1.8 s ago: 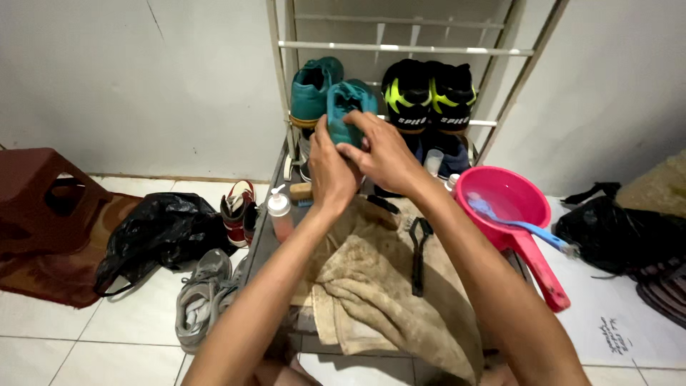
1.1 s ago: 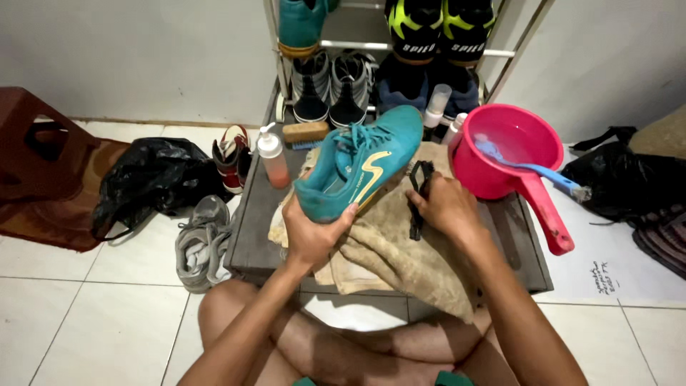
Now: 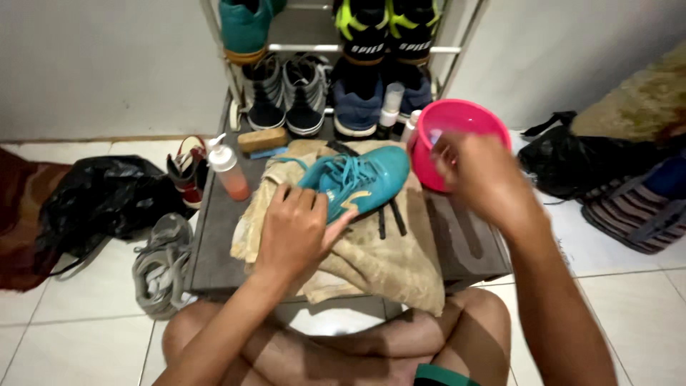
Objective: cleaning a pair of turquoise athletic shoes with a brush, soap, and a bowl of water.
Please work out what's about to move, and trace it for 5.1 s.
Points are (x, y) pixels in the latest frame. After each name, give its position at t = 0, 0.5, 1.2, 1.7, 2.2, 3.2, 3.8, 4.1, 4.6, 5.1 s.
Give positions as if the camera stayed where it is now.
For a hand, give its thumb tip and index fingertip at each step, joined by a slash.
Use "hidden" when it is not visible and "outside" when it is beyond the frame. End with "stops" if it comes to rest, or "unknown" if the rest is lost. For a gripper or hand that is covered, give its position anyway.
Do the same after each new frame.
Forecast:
blue long-handled scrub brush: (472, 159) (465, 154) (505, 138) (500, 133) (497, 141) (384, 230) (391, 212) (380, 219) (399, 226) (373, 229)
left hand: (356, 216)/(321, 210) (361, 203)/(344, 190) (359, 182)/(345, 191) (361, 205)/(337, 200) (345, 203)/(331, 201) (324, 177)/(320, 186) (322, 177)/(319, 195) (321, 182)/(318, 196) (322, 207)/(325, 196) (236, 159)/(203, 125)
right hand: (440, 161)/(437, 155) (465, 156)/(475, 151) (502, 141)/(506, 141) (490, 134)/(498, 145) (491, 139)/(496, 154) (378, 235)/(374, 236) (388, 215)/(381, 219) (382, 226)/(373, 231) (402, 240)/(392, 229) (359, 209)/(365, 240)

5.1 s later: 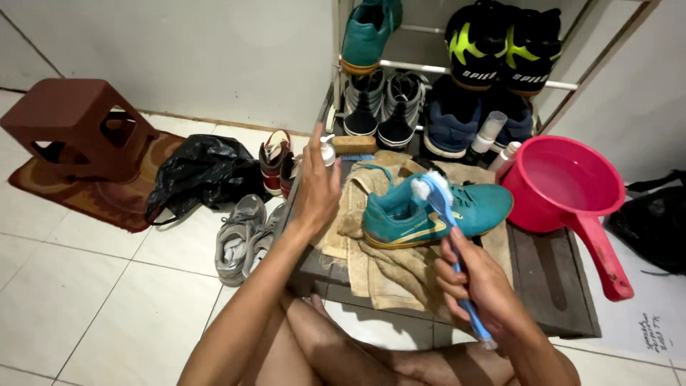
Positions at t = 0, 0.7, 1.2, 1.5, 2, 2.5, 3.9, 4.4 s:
blue long-handled scrub brush: (453, 252) (444, 249) (443, 251) (443, 247) (446, 241) (507, 259) (465, 259) (460, 244)
pump bottle of pink soap: (327, 161) (380, 186) (385, 188) (352, 172) (322, 170) (328, 176) stops
left hand: (338, 159)/(320, 124) (388, 195)/(411, 159) (389, 198)/(406, 158) (363, 169)/(361, 133) (334, 166)/(331, 150) (404, 224)/(385, 207) (407, 197)/(402, 206) (402, 204)/(404, 207)
right hand: (449, 229)/(449, 260) (440, 221)/(446, 250) (439, 225)/(445, 252) (440, 219)/(445, 247) (442, 215)/(445, 243) (509, 231)/(503, 270) (457, 262)/(446, 270) (458, 255)/(442, 267)

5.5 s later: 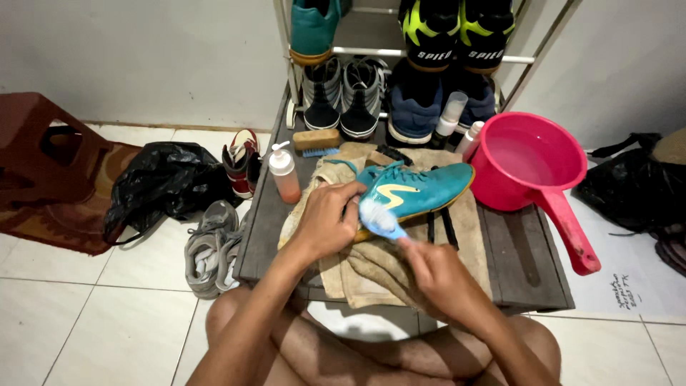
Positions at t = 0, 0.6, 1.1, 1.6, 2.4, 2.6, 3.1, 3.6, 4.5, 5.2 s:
turquoise athletic shoe: (402, 193) (399, 198) (400, 200) (398, 197) (401, 181) (401, 183) (400, 184) (378, 202) (374, 201) (373, 195)
blue long-handled scrub brush: (409, 244) (416, 231) (445, 232) (437, 234) (452, 227) (454, 229) (456, 227) (427, 248) (458, 228) (449, 236)
left hand: (355, 199)/(371, 197) (331, 203)/(370, 182) (364, 205)/(374, 194) (362, 202)/(367, 194) (372, 191)/(383, 183) (354, 278)/(385, 240) (381, 205)/(375, 191) (359, 203)/(350, 218) (355, 190)/(360, 202) (356, 170)/(353, 184)
right hand: (411, 248)/(396, 252) (407, 234)/(403, 238) (450, 238)/(435, 243) (438, 239)/(426, 254) (450, 215)/(452, 252) (454, 217)/(451, 253) (458, 219)/(451, 254) (416, 243)/(418, 267) (449, 220)/(451, 244) (439, 238)/(443, 258)

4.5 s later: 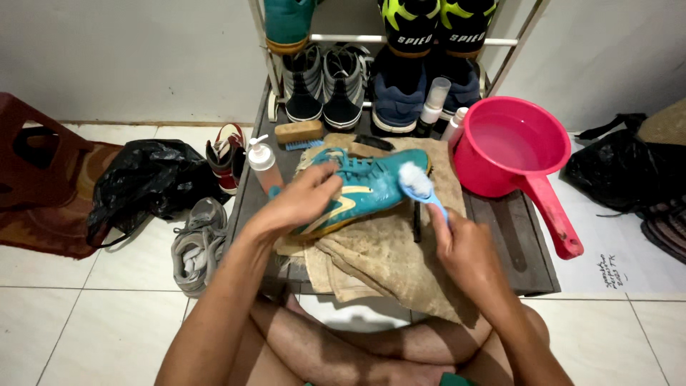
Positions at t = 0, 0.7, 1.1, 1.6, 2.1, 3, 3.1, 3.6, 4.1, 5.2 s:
turquoise athletic shoe: (357, 193) (354, 187) (352, 187) (353, 191) (357, 196) (356, 195) (356, 197) (349, 213) (342, 209) (341, 200)
blue long-handled scrub brush: (443, 217) (433, 225) (422, 230) (422, 226) (415, 228) (425, 221) (411, 232) (435, 228) (454, 211) (437, 243)
left hand: (338, 182)/(344, 194) (337, 162)/(334, 176) (336, 165)/(334, 175) (341, 173)/(340, 183) (344, 177)/(343, 188) (341, 177)/(341, 191) (346, 180)/(345, 194) (339, 192)/(333, 212) (334, 187)/(336, 207) (327, 189)/(328, 205)
right hand: (432, 209)/(436, 233) (423, 227)/(428, 247) (413, 231)/(418, 256) (412, 234)/(417, 253) (406, 231)/(406, 250) (414, 215)/(420, 239) (402, 231)/(407, 257) (424, 228)/(427, 252) (443, 205)/(445, 230) (419, 237)/(426, 253)

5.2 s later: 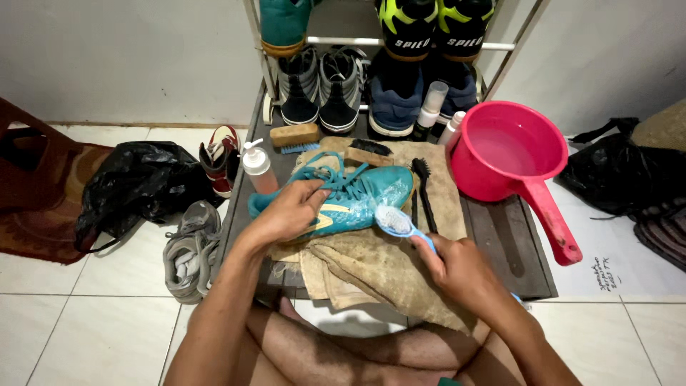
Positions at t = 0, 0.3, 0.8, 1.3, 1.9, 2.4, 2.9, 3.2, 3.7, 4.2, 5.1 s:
blue long-handled scrub brush: (434, 247) (438, 243) (435, 235) (443, 206) (430, 207) (448, 209) (457, 210) (451, 219) (456, 216) (454, 222) (445, 237)
right hand: (417, 241)/(423, 257) (423, 240)/(428, 253) (413, 229)/(427, 252) (420, 192)/(433, 217) (404, 189)/(418, 215) (427, 194)/(434, 218) (436, 194)/(446, 226) (432, 210)/(446, 241) (441, 208)/(447, 230) (438, 213)/(447, 235) (427, 230)/(431, 253)

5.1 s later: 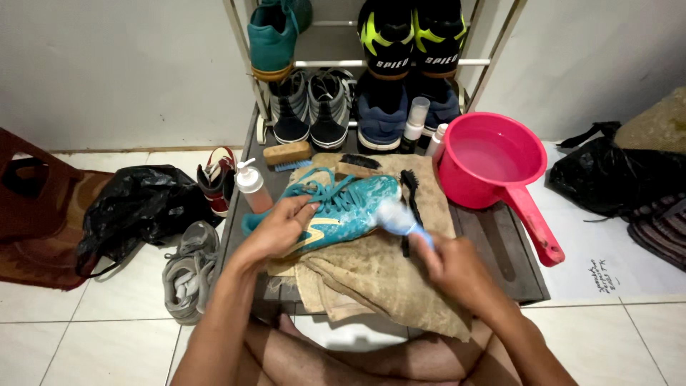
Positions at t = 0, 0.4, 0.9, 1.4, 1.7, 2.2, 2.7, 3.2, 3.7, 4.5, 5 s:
turquoise athletic shoe: (329, 214) (337, 199) (345, 205) (356, 201) (353, 200) (357, 205) stops
blue long-handled scrub brush: (432, 244) (451, 229) (429, 227) (412, 237) (403, 231) (391, 243) (395, 247) (394, 242) (396, 241) (403, 233) (393, 253)
left hand: (310, 207)/(321, 217) (313, 179)/(323, 194) (328, 178)/(337, 190) (347, 179)/(358, 186) (338, 175)/(346, 178) (340, 182)/(348, 183) (343, 183)/(350, 185) (342, 183)/(351, 183) (338, 186)/(347, 181) (325, 219)/(321, 231) (322, 224)/(323, 225)
right hand: (414, 238)/(420, 261) (439, 222)/(449, 253) (418, 223)/(427, 249) (406, 233)/(407, 259) (393, 230)/(400, 257) (379, 236)/(386, 265) (384, 242)/(394, 268) (384, 237)/(389, 264) (389, 244)/(395, 264) (395, 229)/(400, 255) (380, 252)/(399, 275)

